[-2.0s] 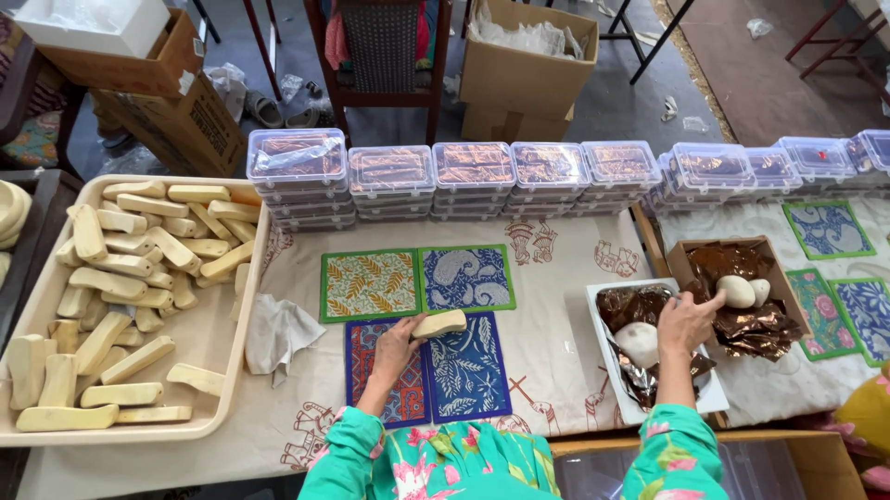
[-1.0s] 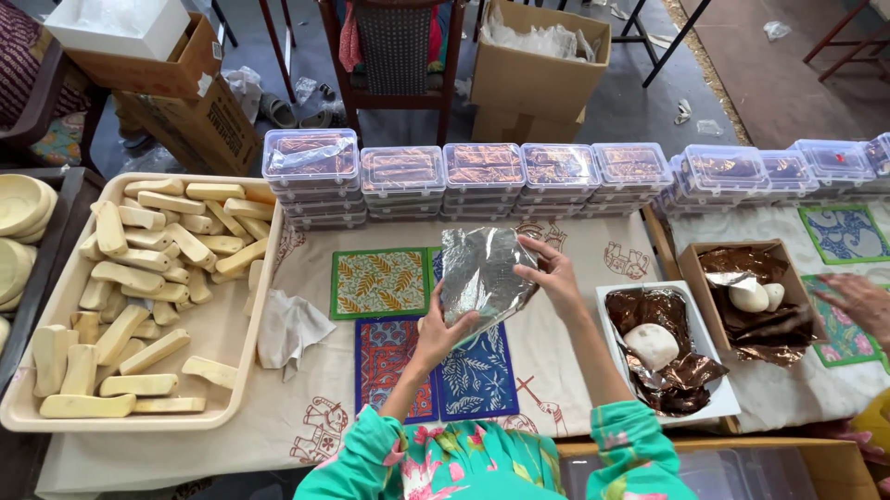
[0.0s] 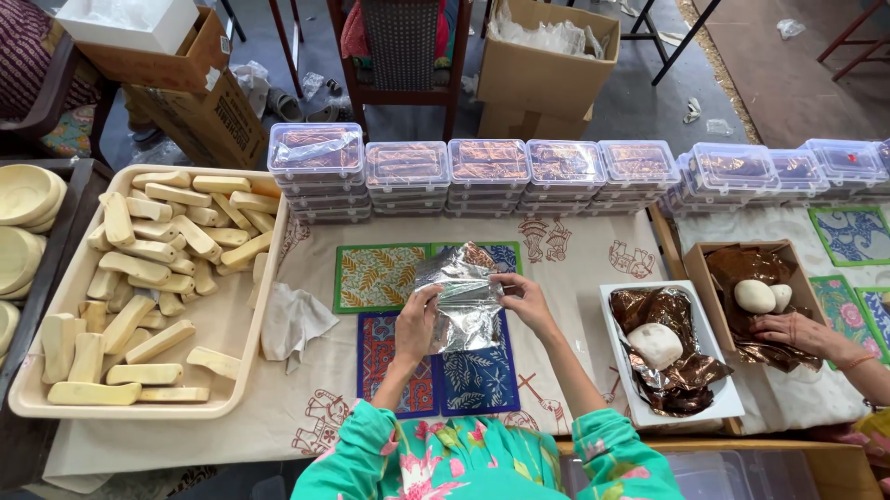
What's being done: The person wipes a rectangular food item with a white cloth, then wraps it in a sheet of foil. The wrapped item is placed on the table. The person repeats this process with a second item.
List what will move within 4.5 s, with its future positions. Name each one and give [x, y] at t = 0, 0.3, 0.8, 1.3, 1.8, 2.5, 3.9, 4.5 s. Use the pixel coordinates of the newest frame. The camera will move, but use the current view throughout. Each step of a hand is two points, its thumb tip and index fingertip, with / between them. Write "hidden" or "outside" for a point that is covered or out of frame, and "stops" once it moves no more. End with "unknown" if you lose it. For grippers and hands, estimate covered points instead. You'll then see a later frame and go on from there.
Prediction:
copper and silver foil sheet: [463, 296] [436, 290] [414, 289] [440, 305] [449, 296] [455, 332] [445, 316] [447, 315]
pair of pale yellow bars: hidden hidden hidden [492, 279] [438, 323] [457, 326] [461, 336] [460, 337]
left hand: [437, 300]/[438, 286] [421, 304]/[413, 281] [421, 314]/[395, 285] [444, 322]/[426, 292] [459, 335]/[452, 322] [427, 318]/[406, 292] [464, 355]/[463, 322] [456, 352]/[458, 324]
right hand: [498, 299]/[491, 277] [483, 310]/[483, 282] [460, 328]/[458, 307] [492, 293]/[491, 281] [442, 337]/[438, 320] [466, 340]/[466, 324] [464, 345]/[456, 328] [466, 358]/[468, 322]

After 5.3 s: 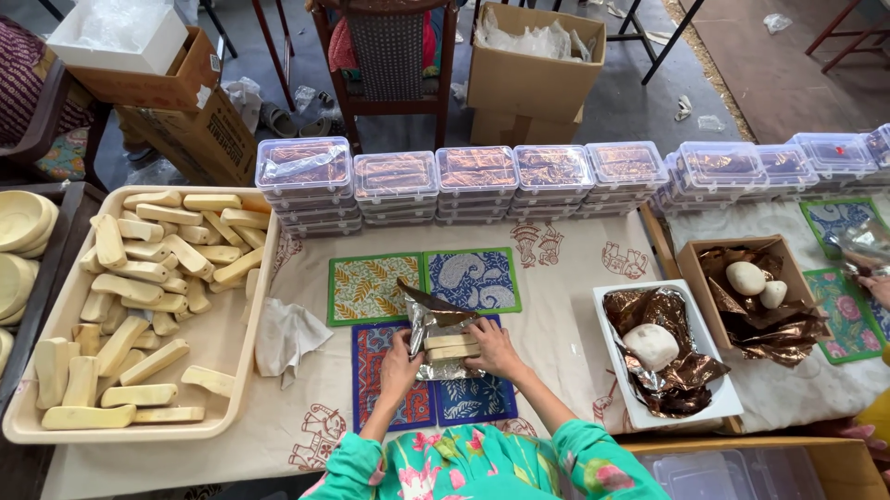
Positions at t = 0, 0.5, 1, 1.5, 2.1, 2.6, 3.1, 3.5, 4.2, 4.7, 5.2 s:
left hand: [422, 351]/[406, 330] [444, 361]/[451, 328] [452, 382]/[445, 369] [452, 371]/[449, 361] [431, 363]/[445, 341] [429, 362]/[444, 339] [436, 351]/[440, 333] [433, 338]/[430, 334] [448, 354]/[447, 332] stops
right hand: [466, 363]/[465, 330] [467, 362]/[465, 328] [467, 362]/[465, 329] [457, 360]/[459, 330] [475, 362]/[457, 330] [475, 357]/[461, 332] [472, 340]/[465, 328] [470, 329]/[471, 325] [472, 325]/[476, 322] [480, 326]/[478, 328] [457, 327]/[452, 313]

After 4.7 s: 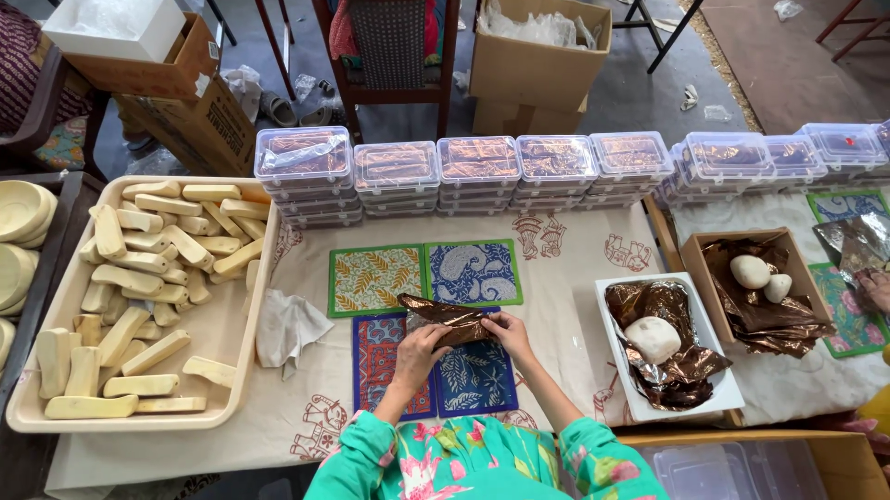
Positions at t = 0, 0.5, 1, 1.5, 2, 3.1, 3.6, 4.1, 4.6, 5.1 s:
left hand: [450, 349]/[448, 326] [449, 349]/[447, 327] [448, 348]/[447, 327] [448, 345]/[447, 324] [439, 341]/[444, 311] [422, 303]/[407, 296] [437, 308]/[418, 298] [433, 312]/[424, 309] [441, 321]/[430, 307] [441, 322]/[434, 309]
right hand: [484, 319]/[482, 321] [461, 320]/[456, 306] [453, 328]/[449, 316] [457, 355]/[456, 319] [465, 342]/[457, 309] [467, 336]/[468, 305] [468, 337]/[472, 306] [471, 340]/[466, 312] [462, 315]/[470, 285] [470, 316]/[463, 300]

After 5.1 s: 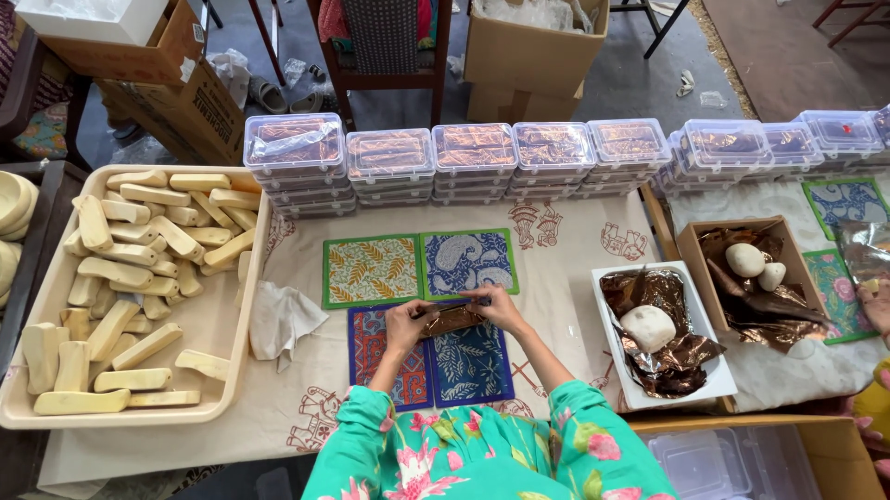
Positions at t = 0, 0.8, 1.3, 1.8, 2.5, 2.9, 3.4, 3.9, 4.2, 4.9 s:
left hand: [438, 315]/[431, 302] [442, 330]/[446, 315] [439, 323]/[442, 308] [427, 319]/[421, 291] [449, 330]/[450, 303] [448, 329]/[450, 304] [449, 330]/[451, 304] [450, 329]/[451, 303] [449, 329]/[450, 303] [416, 322]/[414, 309]
right hand: [467, 309]/[460, 292] [466, 332]/[461, 304] [468, 316]/[460, 303] [466, 312]/[461, 300] [468, 309]/[467, 302] [487, 291]/[492, 293] [479, 309]/[483, 299] [488, 303]/[494, 295] [466, 326]/[463, 298] [465, 315]/[463, 303]

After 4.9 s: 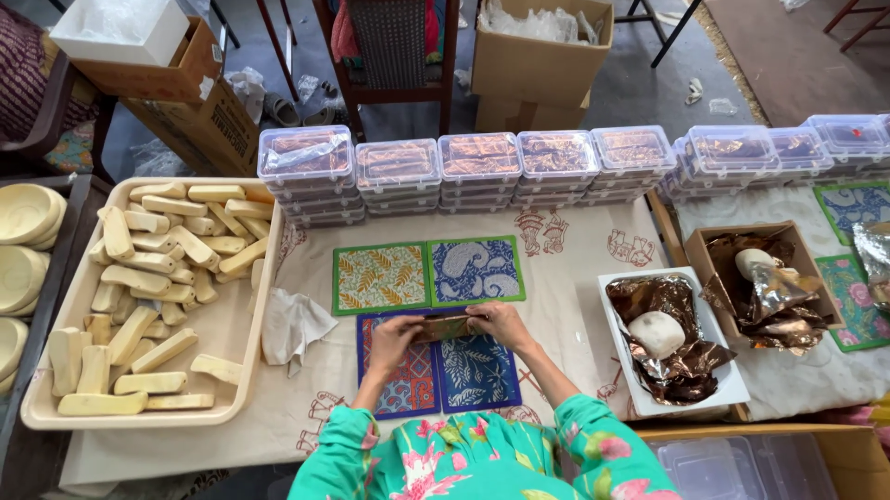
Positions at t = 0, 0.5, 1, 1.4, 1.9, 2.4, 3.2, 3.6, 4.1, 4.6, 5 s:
copper and silver foil sheet: [445, 328] [460, 323] [461, 322] [452, 286] [429, 228] [428, 217] stops
pale yellow bar: [217, 368] [217, 368] [217, 368] [217, 368] [217, 368] [217, 368] [217, 368] [217, 368] [217, 368] [217, 368] [197, 362]
pale yellow bar: [179, 401] [179, 401] [179, 401] [179, 401] [179, 401] [179, 401] [179, 401] [179, 401] [179, 401] [179, 401] [155, 396]
left hand: [421, 327]/[420, 314] [456, 325]/[455, 307] [454, 343]/[456, 309] [442, 304]/[439, 274] [422, 235]/[427, 212] [425, 227]/[423, 204] [415, 221]/[425, 207] [417, 225]/[425, 206] [370, 309]/[359, 294] [234, 357]/[187, 341] [214, 359]/[156, 363]
right hand: [470, 320]/[468, 308] [470, 321]/[468, 307] [471, 318]/[468, 307] [474, 308]/[490, 285] [468, 324]/[482, 291] [470, 313]/[483, 286] [471, 217]/[475, 206] [473, 223]/[479, 220] [429, 302]/[437, 270] [422, 328]/[437, 279] [424, 332]/[439, 279]

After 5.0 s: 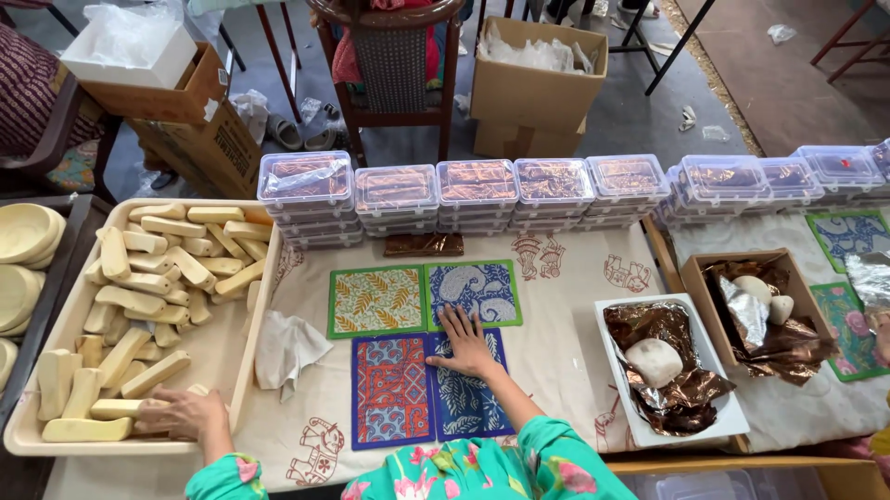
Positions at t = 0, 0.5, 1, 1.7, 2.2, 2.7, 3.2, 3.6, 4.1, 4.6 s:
pale yellow bar: [199, 393] [211, 400] [336, 336] [441, 337] stops
pale yellow bar: [156, 428] [162, 408] [366, 373] [461, 367] [456, 370] [450, 383] hidden hidden hidden hidden
white cloth: [289, 351] [289, 351] [289, 351] [299, 348] [375, 325] [483, 352] [460, 359] [487, 355] [466, 357] [487, 346]
left hand: [215, 389]/[159, 394] [202, 388]/[179, 383] [363, 360]/[350, 358] [333, 352]/[313, 340] [399, 333]/[395, 320] [445, 341]/[428, 329] [428, 326]/[416, 320] [482, 366]/[483, 347] [460, 347]/[446, 320] [487, 337]/[483, 314]
right hand: [426, 364]/[441, 310] [427, 366]/[442, 312] [437, 337]/[442, 311] [461, 356]/[472, 330] [493, 328]/[475, 322] [506, 335]/[487, 312] [515, 330]/[472, 336] [526, 327]/[474, 322] [482, 340]/[488, 314] [487, 338]/[467, 332]

